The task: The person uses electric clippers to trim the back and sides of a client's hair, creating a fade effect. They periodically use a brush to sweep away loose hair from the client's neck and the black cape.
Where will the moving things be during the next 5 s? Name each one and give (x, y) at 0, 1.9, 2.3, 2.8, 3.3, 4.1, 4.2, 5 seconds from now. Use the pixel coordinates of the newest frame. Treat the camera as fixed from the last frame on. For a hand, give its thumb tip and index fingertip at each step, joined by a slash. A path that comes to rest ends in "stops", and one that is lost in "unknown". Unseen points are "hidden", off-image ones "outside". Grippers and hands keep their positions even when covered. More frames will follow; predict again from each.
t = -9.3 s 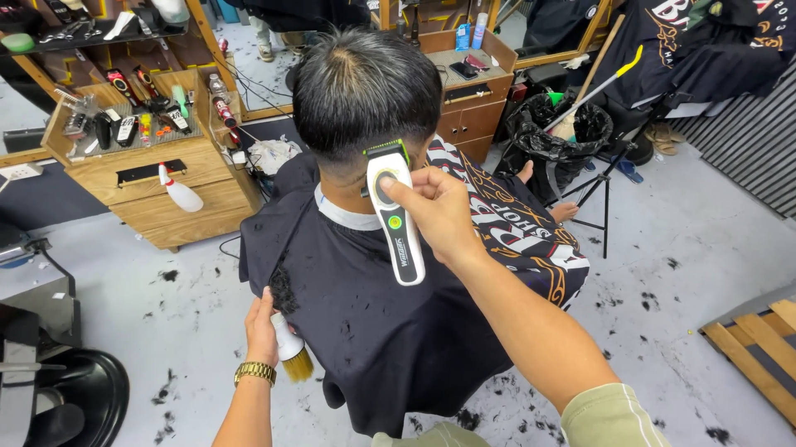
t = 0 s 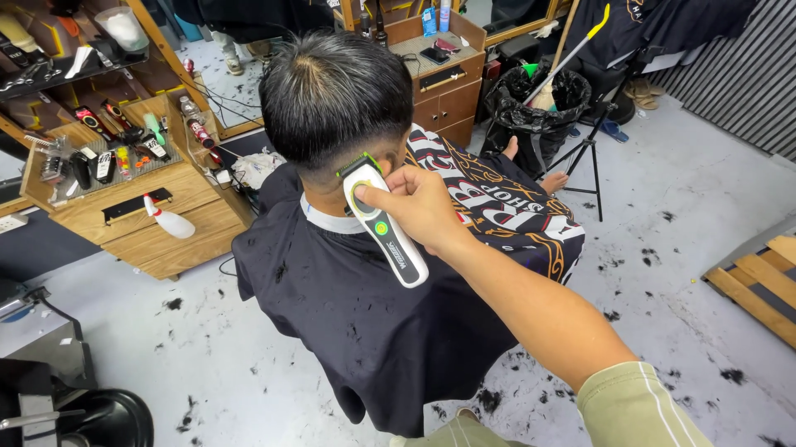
white electric hair clippers: (381, 222) (392, 300) (465, 366) (540, 347) (531, 326) (451, 332) (452, 331) (471, 207)
white-handled neck brush with yellow bristles: hidden hidden (294, 224) (354, 224) (443, 202) (383, 345) (382, 361) (345, 359)
right hand: (360, 195)/(380, 197) (385, 271)/(367, 293) (455, 371)/(450, 350) (529, 348)/(522, 333) (518, 326)/(510, 309) (458, 350)/(437, 297) (457, 357)/(433, 301) (463, 191)/(454, 197)

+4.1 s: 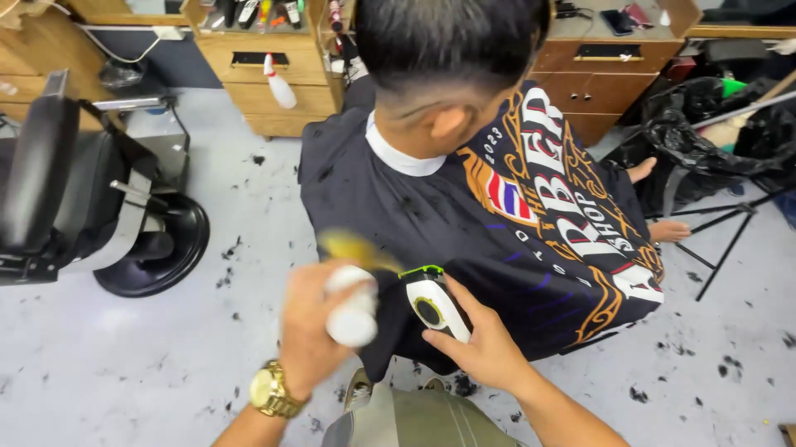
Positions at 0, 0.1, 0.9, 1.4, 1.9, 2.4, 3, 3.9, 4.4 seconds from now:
white electric hair clippers: (435, 312) (436, 312) (523, 203) (506, 165) (504, 157) (510, 161) (511, 161) (504, 153) (503, 151)
white-handled neck brush with yellow bristles: (353, 288) (345, 301) (332, 281) stops
left hand: (381, 322)/(377, 296) (368, 314)/(365, 293) (326, 289)/(338, 269) (320, 291)/(327, 280) (322, 293)/(331, 270) (323, 290)/(333, 273) stops
right hand: (431, 332)/(441, 274) (426, 337)/(435, 275) (523, 181)/(511, 183) (498, 137)/(491, 138) (495, 133)/(491, 126) (498, 135)/(494, 133) (496, 136)/(495, 132) (494, 133)/(491, 122) (498, 131)/(492, 123)

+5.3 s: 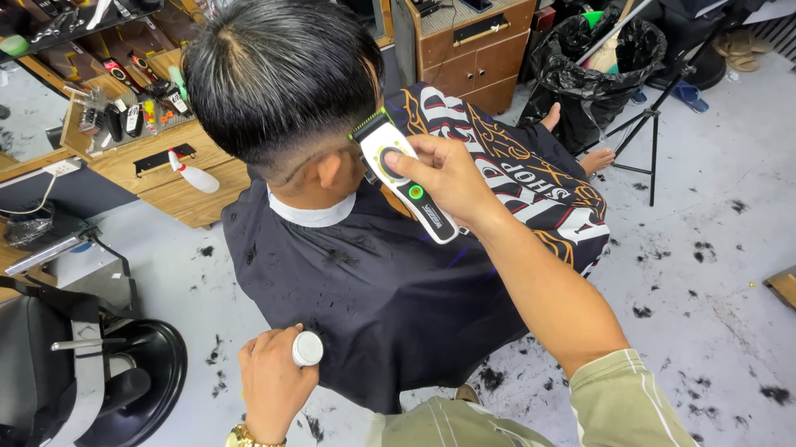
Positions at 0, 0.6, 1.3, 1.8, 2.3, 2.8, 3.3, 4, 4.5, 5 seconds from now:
white electric hair clippers: (404, 176) (403, 178) (396, 178) (396, 182) (391, 187) (383, 182) (389, 190) (386, 187) (388, 192) (376, 189)
left hand: (304, 354)/(305, 341) (304, 352)/(306, 347) (304, 354)/(305, 345) (303, 355)/(306, 343) (303, 352)/(306, 351) (303, 352)/(305, 353) (304, 352)/(305, 349) (303, 352)/(304, 358) stops
right hand: (389, 159)/(381, 152) (389, 158)/(381, 158) (384, 159)/(375, 156) (381, 162)/(376, 162) (374, 166)/(367, 166) (372, 161)/(365, 163) (371, 165)/(365, 169) (373, 161)/(371, 176) (373, 163)/(374, 181) (363, 163)/(367, 178)

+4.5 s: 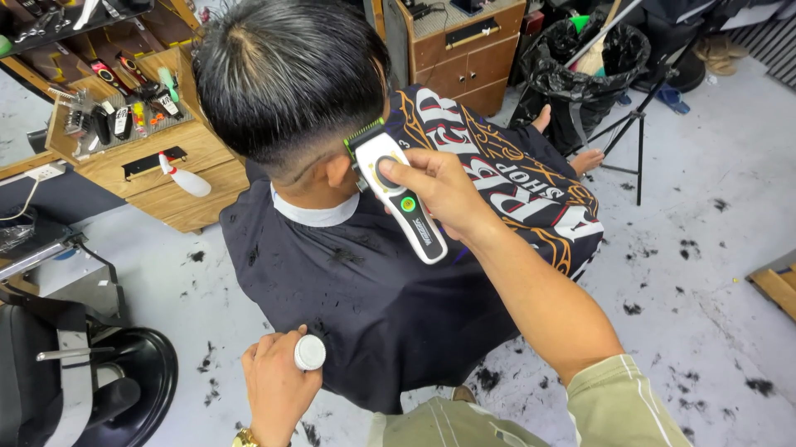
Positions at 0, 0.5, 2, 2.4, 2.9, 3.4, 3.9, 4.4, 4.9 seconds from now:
white electric hair clippers: (397, 191) (385, 188) (373, 200) (373, 214) (362, 208) (348, 215) (345, 229) (338, 223) (340, 223)
left hand: (307, 346)/(303, 365) (308, 347)/(305, 363) (306, 359)/(309, 361) (306, 357)/(307, 361) (306, 361)/(309, 355) (308, 366)/(313, 348) stops
right hand: (382, 163)/(382, 181) (373, 163)/(376, 178) (364, 171)/(366, 183) (356, 177)/(366, 193) (346, 181)/(363, 189) (328, 191)/(350, 192) (319, 199)/(345, 203) (315, 195)/(341, 198) (318, 193)/(342, 198)

